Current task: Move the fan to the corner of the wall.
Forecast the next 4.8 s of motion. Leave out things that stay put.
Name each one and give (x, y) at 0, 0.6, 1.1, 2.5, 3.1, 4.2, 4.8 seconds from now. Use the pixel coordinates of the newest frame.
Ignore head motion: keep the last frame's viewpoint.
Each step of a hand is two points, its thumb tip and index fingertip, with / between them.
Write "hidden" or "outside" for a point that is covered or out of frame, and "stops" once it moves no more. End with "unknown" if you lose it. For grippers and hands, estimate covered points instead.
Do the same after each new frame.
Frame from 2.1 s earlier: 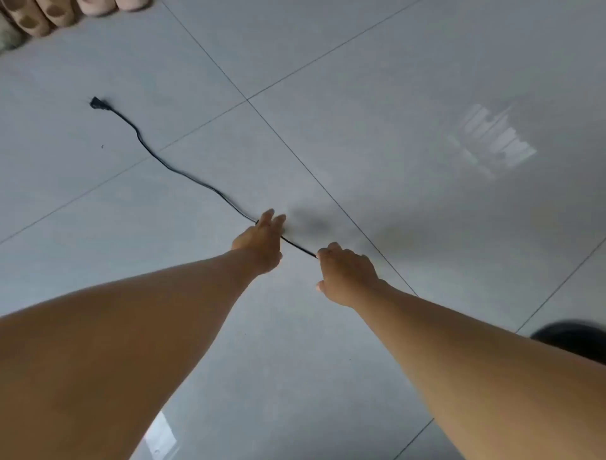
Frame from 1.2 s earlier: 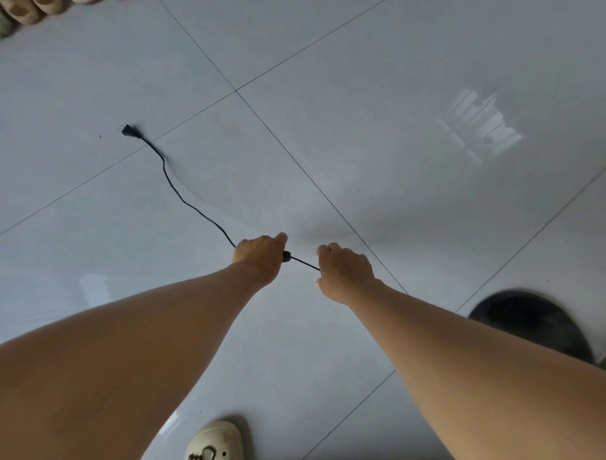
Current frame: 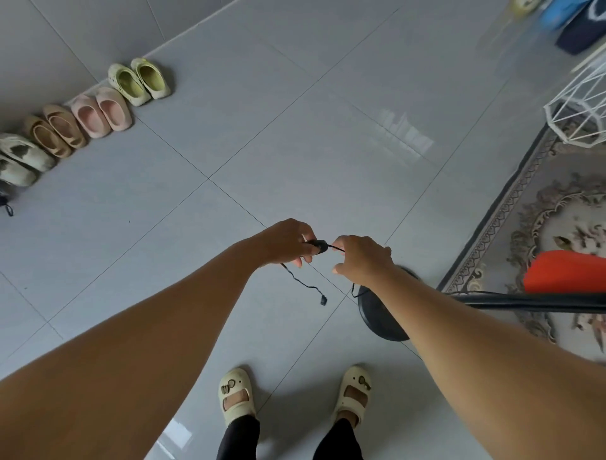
black power cord with plug: (319, 246) (448, 215) outside outside outside outside outside
black standing fan with red blades: (511, 302) (511, 302) (511, 302) outside outside outside outside
left hand: (318, 249)/(315, 252) (459, 220)/(435, 231) outside outside outside outside outside
right hand: (340, 263)/(337, 248) (465, 233)/(457, 247) outside outside outside outside outside

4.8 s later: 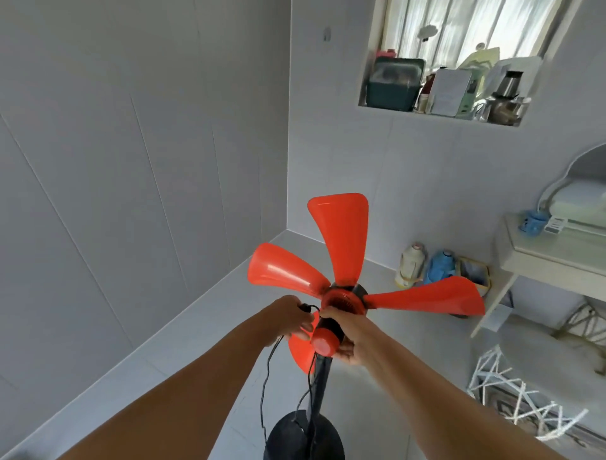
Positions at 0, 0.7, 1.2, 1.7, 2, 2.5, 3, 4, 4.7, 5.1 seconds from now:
black power cord with plug: (305, 307) (312, 202) (311, 181) (303, 166) (302, 161) (295, 163) (291, 167) (283, 166) (290, 152) (292, 134)
black standing fan with red blades: (336, 318) (322, 181) (327, 149) (317, 136) (314, 131) (306, 131) (298, 136) (291, 136) (297, 118) (303, 106)
left hand: (310, 316)/(310, 323) (314, 208)/(314, 208) (314, 179)/(317, 179) (307, 166)/(310, 165) (305, 161)/(308, 159) (297, 161)/(298, 163) (292, 165)/(293, 166) (284, 164)/(284, 165) (293, 151)/(294, 153) (294, 131)/(295, 133)
right hand: (314, 314)/(330, 322) (315, 203)/(325, 213) (317, 173)/(323, 177) (309, 158)/(315, 163) (307, 155)/(312, 159) (298, 154)/(300, 157) (293, 159)/(295, 163) (286, 161)/(287, 163) (293, 148)/(294, 149) (300, 138)/(300, 140)

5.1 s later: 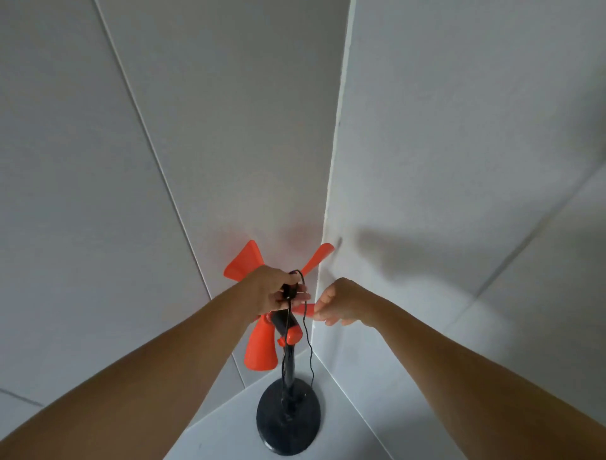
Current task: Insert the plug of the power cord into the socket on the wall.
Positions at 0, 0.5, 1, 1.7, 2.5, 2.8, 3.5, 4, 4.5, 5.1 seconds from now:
black power cord with plug: (289, 291) (312, 215) (326, 204) (373, 105) (394, 103) (357, 31) outside outside outside outside
left hand: (302, 281)/(304, 284) (307, 192)/(307, 204) (349, 129)/(347, 134) outside outside/(469, 1) outside outside outside outside outside
right hand: (317, 315)/(318, 312) (333, 271)/(336, 271) (374, 144)/(369, 158) (446, 116)/(458, 124) outside/(465, 12) outside/(491, 15) outside outside outside outside

